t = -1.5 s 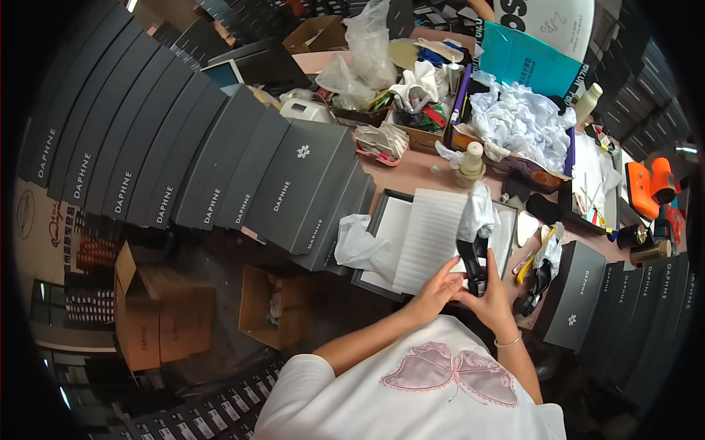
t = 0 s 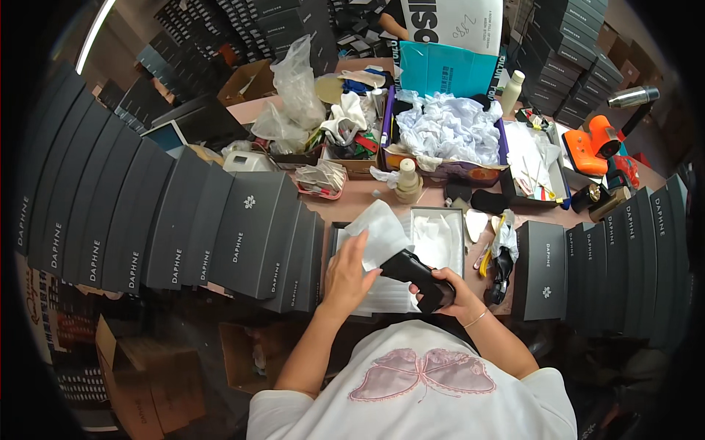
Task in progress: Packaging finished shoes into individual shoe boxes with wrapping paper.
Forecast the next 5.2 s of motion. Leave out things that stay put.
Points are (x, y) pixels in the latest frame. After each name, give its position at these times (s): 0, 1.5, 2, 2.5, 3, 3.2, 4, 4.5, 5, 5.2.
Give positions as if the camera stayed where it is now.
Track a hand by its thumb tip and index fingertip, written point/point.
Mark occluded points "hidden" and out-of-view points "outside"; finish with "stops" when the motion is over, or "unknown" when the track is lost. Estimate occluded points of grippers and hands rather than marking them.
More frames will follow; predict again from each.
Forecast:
black high-heeled shoe: (405, 267) (396, 270) (409, 278) (396, 273) (362, 281) (364, 280) (390, 259) (410, 245) (418, 257) (378, 268)
white shoe dust bag: (374, 229) (363, 235) (377, 236) (381, 234) (380, 226) (379, 225) (341, 224) (408, 233) (414, 250) (376, 255)
left hand: (374, 266)/(365, 249) (356, 252)/(358, 232) (375, 257)/(376, 244) (379, 258)/(374, 243) (380, 277)/(380, 274) (377, 267)/(379, 264) (362, 260)/(370, 239) (406, 287)/(422, 274) (388, 305)/(388, 280) (364, 283)/(375, 275)
right hand: (436, 270)/(415, 269) (422, 292)/(404, 276) (430, 310)/(412, 285) (403, 334)/(404, 286) (380, 357)/(377, 329) (384, 355)/(382, 317) (406, 265)/(389, 253) (405, 251)/(402, 236) (398, 278)/(405, 251) (368, 293)/(370, 262)

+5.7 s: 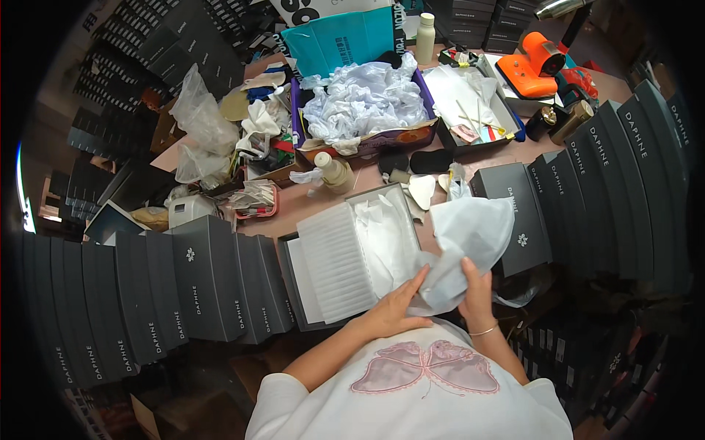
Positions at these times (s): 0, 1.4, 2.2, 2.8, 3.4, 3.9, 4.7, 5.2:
black high-heeled shoe: (457, 262) (463, 254) (376, 250) hidden hidden hidden hidden hidden
black high-heeled shoe: (458, 187) (458, 187) (458, 187) (458, 187) (486, 208) (310, 307) (394, 315) (386, 291)
white shoe dust bag: (463, 251) (460, 249) (376, 250) hidden hidden hidden hidden hidden
white shoe dust bag: (383, 236) (383, 236) (383, 236) (383, 236) (295, 254) (254, 263) (324, 359) (359, 311)
white ribbed foam sheet: (336, 260) (342, 255) (330, 247) (379, 236) (365, 254) stops
left hand: (418, 308)/(417, 266) (418, 250)/(414, 242) (365, 297)/(368, 289) (405, 266)/(395, 247) (270, 217)/(268, 221) (273, 295)/(267, 279) (375, 351)/(374, 332) (412, 354)/(426, 346)
right hand: (463, 267)/(462, 248) (472, 266)/(459, 243) (383, 269)/(385, 249) (479, 248)/(484, 230) (483, 256)/(490, 223) (331, 317)/(312, 291) (413, 302)/(393, 311) (379, 278)/(366, 277)

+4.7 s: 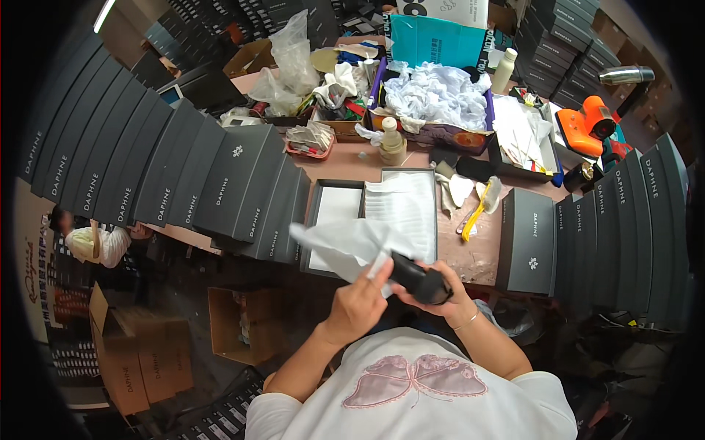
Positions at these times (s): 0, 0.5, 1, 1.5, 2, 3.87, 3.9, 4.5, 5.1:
black high-heeled shoe: (405, 271) (404, 251) (327, 243) (326, 245) (306, 244) hidden hidden hidden hidden
white shoe dust bag: (347, 246) (390, 232) (321, 230) (320, 238) (304, 235) (384, 197) (384, 197) hidden hidden
gray shoe box base: (410, 218) (410, 218) (410, 218) (410, 218) (410, 218) (395, 221) (399, 222) (388, 231) (539, 240)
gray DAPHNE shoe box lid: (335, 220) (335, 220) (335, 220) (335, 220) (335, 220) (330, 203) (342, 206) (395, 220) (549, 233)
left hand: (377, 292)/(389, 264) (407, 315)/(426, 308) (303, 247)/(321, 239) (305, 236)/(300, 202) (286, 228)/(307, 223) (327, 251)/(334, 247) (333, 252)/(341, 247) (373, 230)/(379, 236) (364, 236)/(364, 222)
right hand: (429, 262)/(408, 264) (405, 232)/(393, 228) (316, 274)/(311, 250) (383, 279)/(376, 250) (371, 258)/(376, 231) (399, 238)/(413, 201) (405, 234)/(418, 201) (416, 230)/(427, 214) (412, 213)/(409, 181)

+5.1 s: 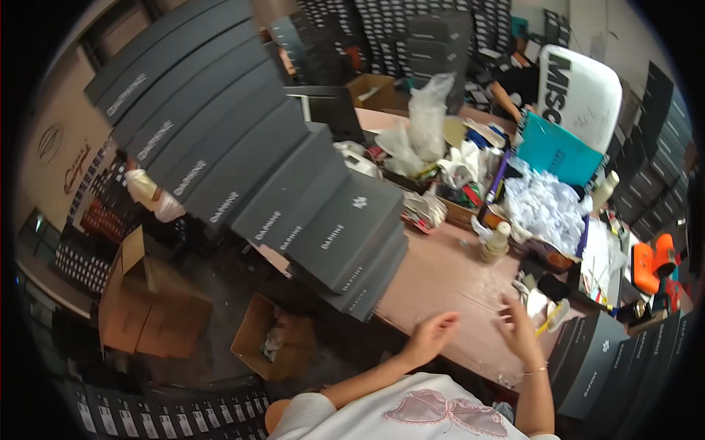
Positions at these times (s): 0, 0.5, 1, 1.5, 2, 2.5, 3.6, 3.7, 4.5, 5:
gray DAPHNE shoe box lid: hidden (87, 124) (121, 70) (454, 311) (482, 312) (409, 302) stops
gray shoe box base: hidden (99, 127) (139, 77) (448, 331) (475, 327) (473, 320) (473, 320) (473, 320) (473, 320) (472, 311)
small white packet: hidden hidden hidden hidden hidden (472, 334) (485, 326) (485, 326) (439, 323) (449, 312)
left hand: (454, 330)/(457, 317) (301, 330)/(302, 323) (314, 335)/(314, 316) (421, 313)/(437, 313) (448, 305)/(451, 306) (407, 307)/(407, 281) (483, 344)/(482, 316) (483, 343)/(482, 315) (443, 325)/(452, 315) (449, 322)/(457, 310)
right hand: (501, 323)/(510, 295) (120, 128)/(82, 126) (202, 50)/(153, 46) (455, 393)/(463, 388) (501, 334)/(491, 336) (464, 356)/(483, 324) (470, 355)/(469, 350) (469, 358)/(469, 352) (456, 370)/(454, 366) (474, 358)/(476, 357)

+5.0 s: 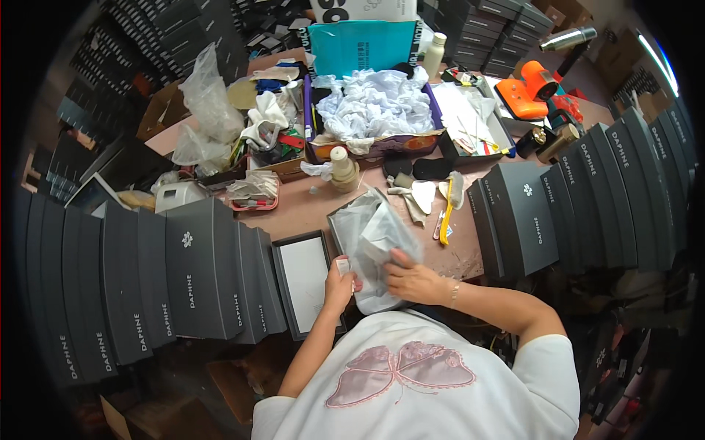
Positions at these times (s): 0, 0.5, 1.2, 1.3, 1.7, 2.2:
gray shoe box base: (363, 251) (404, 232) (356, 245) stops
small white packet: (344, 266) (379, 260) (352, 236) (348, 232) (293, 244) (338, 239)
shoe wrapped in a white bag: (383, 251) (429, 249) (425, 216) (421, 212) stops
white ribbed foam sheet: (352, 229) (352, 229) (352, 229) (350, 240) (334, 242) (287, 267)
left hand: (352, 275)/(350, 258) (392, 259)/(380, 256) (346, 240)/(335, 232) (360, 235)/(356, 233) (306, 243)/(302, 236) (350, 241)/(345, 226)
right hand: (400, 290)/(400, 288) (446, 279)/(446, 277) (425, 239)/(420, 234) (412, 248)/(404, 240) (397, 266)/(399, 248) (363, 279)/(358, 266)

